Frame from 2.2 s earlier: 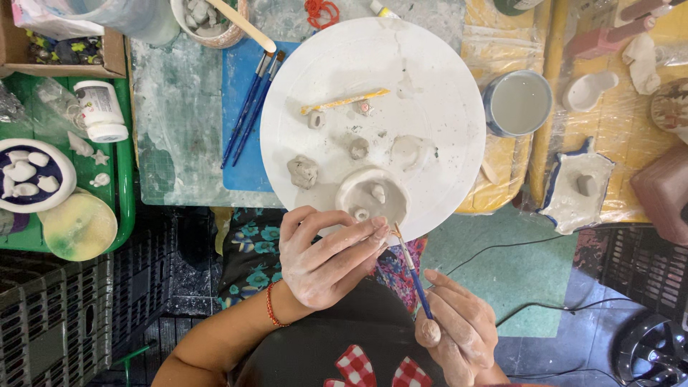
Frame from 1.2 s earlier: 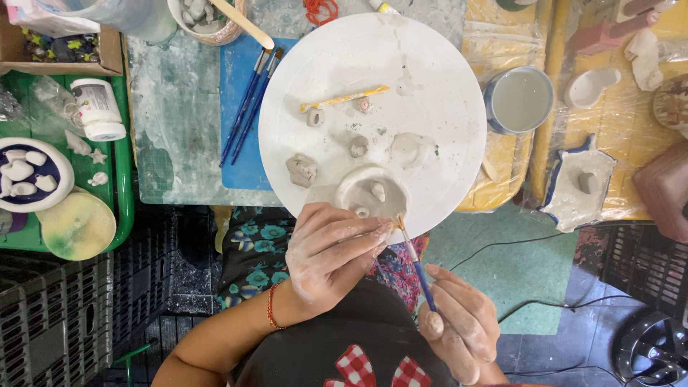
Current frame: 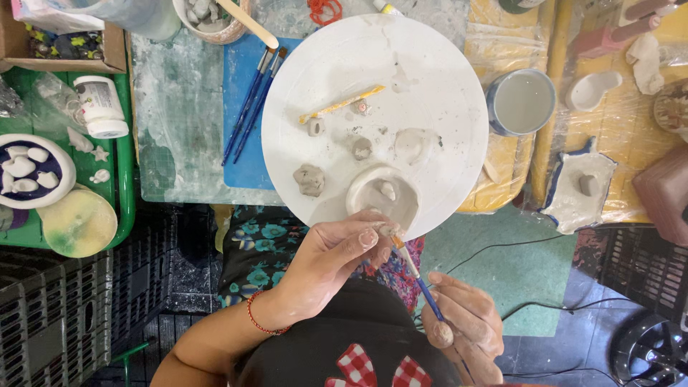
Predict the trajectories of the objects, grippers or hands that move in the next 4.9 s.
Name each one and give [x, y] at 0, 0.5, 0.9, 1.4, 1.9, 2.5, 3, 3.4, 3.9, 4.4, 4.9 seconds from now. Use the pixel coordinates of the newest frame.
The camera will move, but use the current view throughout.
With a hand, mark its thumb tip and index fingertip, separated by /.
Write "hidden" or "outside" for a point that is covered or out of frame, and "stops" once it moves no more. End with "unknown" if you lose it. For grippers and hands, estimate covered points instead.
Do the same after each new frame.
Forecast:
blue-handled paintbrush: [430, 299] [427, 299] [437, 297] [429, 295] [581, 155] [539, 233] [473, 240] [476, 238] [477, 257] [479, 257] [487, 249]
small round clay bowl: [382, 198] [382, 198] [382, 198] [382, 198] [382, 198] [389, 200] [393, 201] [395, 205] stops
left hand: [367, 235]/[396, 235] [374, 240]/[393, 233] [375, 239]/[397, 231] [378, 235]/[402, 234] [396, 277]/[365, 210] [399, 239]/[379, 174] [401, 239]/[377, 175] [399, 241]/[369, 204] [398, 243]/[366, 219] [396, 239]/[363, 232] [400, 242]/[367, 235]
right hand: [427, 303]/[439, 307] [432, 309]/[450, 315] [438, 304]/[455, 314] [433, 295]/[451, 313] [578, 136]/[580, 151] [559, 222]/[558, 228] [469, 230]/[486, 233] [471, 220]/[484, 228] [469, 235]/[485, 243] [462, 232]/[481, 241] [462, 227]/[487, 228]

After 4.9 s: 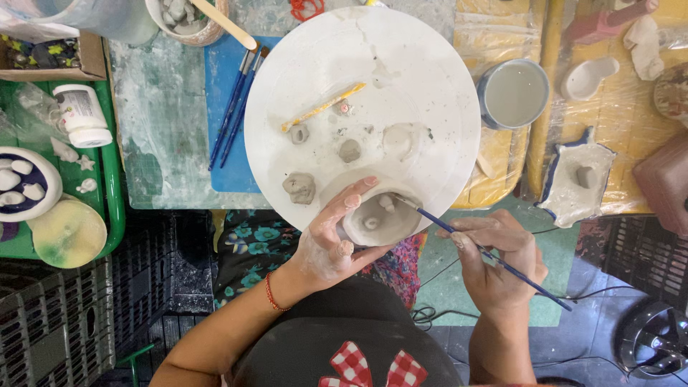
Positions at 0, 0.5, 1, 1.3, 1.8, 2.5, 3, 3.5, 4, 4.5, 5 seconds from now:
blue-handled paintbrush: [479, 249] [484, 250] [467, 265] [471, 246] [472, 239] [466, 250] [458, 267] [456, 257] [479, 226] [475, 212] [478, 220]
left hand: [392, 244]/[351, 245] [390, 244]/[350, 247] [393, 243]/[351, 242] [392, 243]/[351, 242] [390, 244]/[352, 242] [393, 237]/[334, 225] [398, 236]/[330, 167] [402, 238]/[328, 161] [399, 241]/[324, 164] stops
right hand: [453, 227]/[479, 229] [456, 228]/[483, 229] [432, 246]/[465, 241] [431, 230]/[464, 221] [430, 224]/[458, 212] [455, 226]/[465, 236] [446, 246]/[462, 246] [445, 242]/[460, 242] [467, 209]/[478, 213] [466, 195]/[478, 200] [466, 202]/[477, 207]

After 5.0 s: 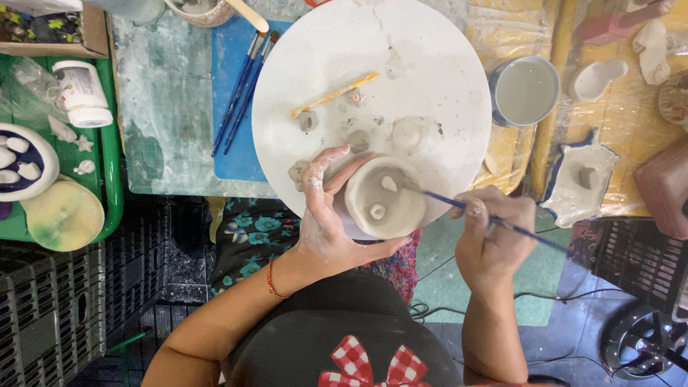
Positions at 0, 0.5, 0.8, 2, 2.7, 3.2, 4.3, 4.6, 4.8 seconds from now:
blue-handled paintbrush: [487, 217] [424, 271] [415, 273] [430, 272] [412, 270] [411, 269] [466, 244] [473, 233] [477, 241]
left hand: [404, 236]/[333, 150] [414, 234]/[346, 186] [407, 237]/[345, 192] [408, 232]/[341, 181] [405, 230]/[344, 174] [405, 229]/[347, 171] [405, 225]/[347, 176] [402, 225]/[349, 171] [401, 226]/[349, 170]
right hand: [476, 199]/[486, 204] [408, 258]/[426, 253] [389, 249]/[408, 247] [418, 243]/[429, 254] [392, 245]/[402, 238] [393, 246]/[402, 238] [466, 237]/[466, 232] [475, 225]/[475, 223] [482, 237]/[482, 230]

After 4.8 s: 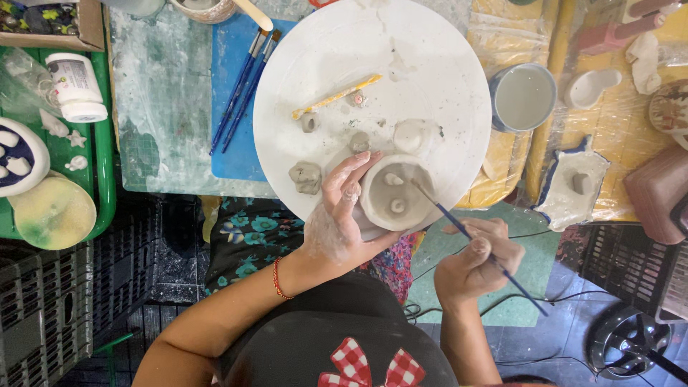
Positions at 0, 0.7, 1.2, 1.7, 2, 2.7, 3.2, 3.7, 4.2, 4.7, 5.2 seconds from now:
blue-handled paintbrush: [476, 244] [465, 242] [480, 229] [479, 196] [482, 231] [533, 265] [557, 139] [552, 151] [562, 149] [490, 291] [451, 294]
small round clay bowl: [397, 192] [396, 192] [395, 192] [399, 192] [398, 192] [413, 180] stops
left hand: [401, 228]/[353, 172] [409, 226]/[354, 176] [405, 226]/[353, 175] [406, 225]/[354, 172] [407, 225]/[360, 167] [369, 246]/[381, 217] [370, 244]/[374, 225] [371, 245]/[371, 233] [375, 241]/[378, 228] [372, 244]/[388, 226] [377, 245]/[387, 224]
right hand: [481, 240]/[481, 233] [462, 231]/[464, 225] [477, 214]/[472, 213] [481, 186]/[470, 194] [482, 211]/[473, 214] [539, 264]/[550, 257] [543, 130]/[545, 132] [545, 146]/[548, 146] [557, 144]/[557, 149] [530, 318]/[536, 301] [463, 295]/[473, 298]

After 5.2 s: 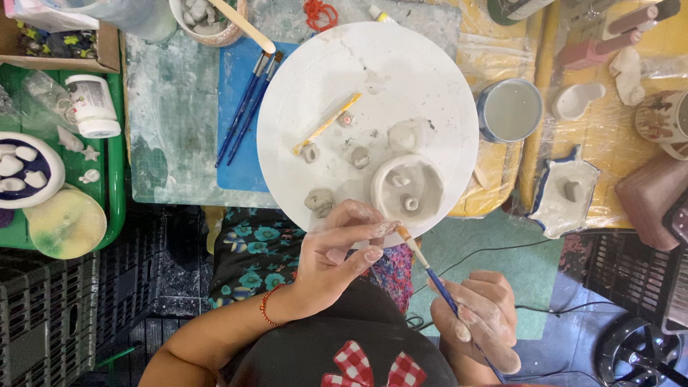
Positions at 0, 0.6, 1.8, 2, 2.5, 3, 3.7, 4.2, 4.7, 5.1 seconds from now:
blue-handled paintbrush: [448, 300] [446, 309] [501, 239] [504, 229] [480, 257] [480, 245] [504, 254] [461, 251] [523, 243] [546, 144]
left hand: [377, 252]/[386, 232] [383, 252]/[381, 241] [395, 249]/[387, 237] [387, 239]/[383, 226] [385, 236]/[379, 224] [384, 237]/[379, 224] [388, 240]/[383, 229] [387, 241]/[384, 231] stops
right hand: [460, 301]/[470, 304] [453, 294]/[465, 308] [518, 239]/[512, 234] [512, 223]/[505, 227] [471, 244]/[478, 240] [460, 224]/[472, 232] [485, 233]/[493, 238] [439, 227]/[457, 235] [532, 231]/[540, 226] [535, 139]/[535, 145]

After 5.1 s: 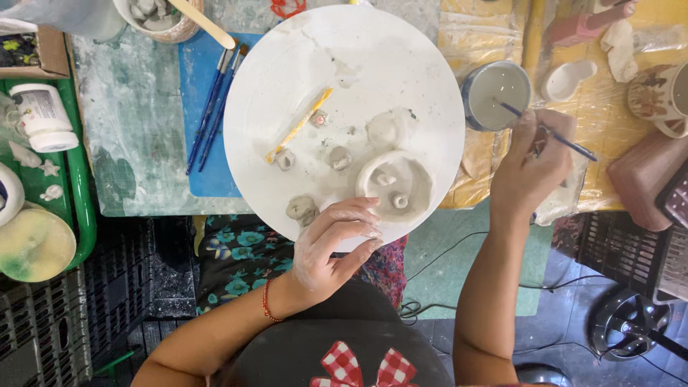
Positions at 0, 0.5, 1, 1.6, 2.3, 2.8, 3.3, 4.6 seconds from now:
blue-handled paintbrush: [541, 126] [492, 255] [480, 255] [474, 235] [471, 244] [483, 235] [494, 218] [591, 169]
right hand: [530, 120]/[529, 126] [491, 248]/[491, 237] [470, 236]/[477, 236] [463, 222]/[468, 221] [452, 221]/[453, 227] [467, 215]/[467, 219] [494, 203]/[493, 208] [585, 158]/[577, 153]

